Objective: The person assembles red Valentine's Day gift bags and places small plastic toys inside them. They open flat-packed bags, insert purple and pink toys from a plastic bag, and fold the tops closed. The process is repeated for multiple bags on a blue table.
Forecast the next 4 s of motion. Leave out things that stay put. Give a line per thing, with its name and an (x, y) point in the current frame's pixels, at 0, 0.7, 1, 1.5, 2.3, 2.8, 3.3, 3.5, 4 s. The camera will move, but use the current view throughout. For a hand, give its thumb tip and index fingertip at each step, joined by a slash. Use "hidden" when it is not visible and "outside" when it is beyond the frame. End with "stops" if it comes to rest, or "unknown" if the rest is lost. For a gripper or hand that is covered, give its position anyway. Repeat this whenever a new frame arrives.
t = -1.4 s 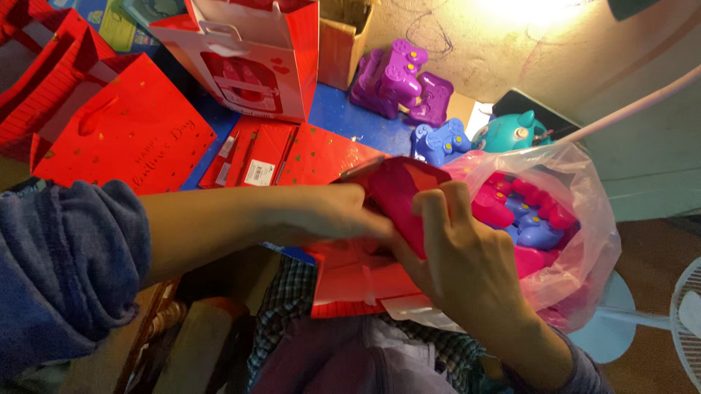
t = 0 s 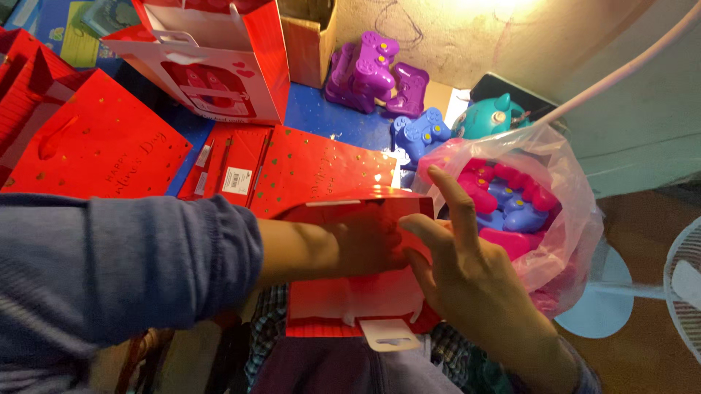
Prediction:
red Valentine's gift bag: (359, 274) (356, 266) (350, 262) (353, 257) (366, 250) (348, 257) (350, 254) (353, 265) (359, 244)
left hand: (387, 262)/(397, 248) (338, 252)/(336, 248) (340, 250)/(341, 245) (359, 256)/(358, 247) (324, 243)/(339, 230) (349, 258)/(356, 243) (369, 250)/(364, 234) (368, 247)/(365, 238) (387, 258)/(369, 246)
right hand: (410, 248)/(411, 215) (437, 231)/(419, 214) (429, 223)/(408, 196) (396, 212)/(380, 186) (412, 213)/(389, 187) (413, 225)/(387, 197) (411, 215)/(391, 191) (412, 215)/(393, 192) (417, 209)/(405, 190)

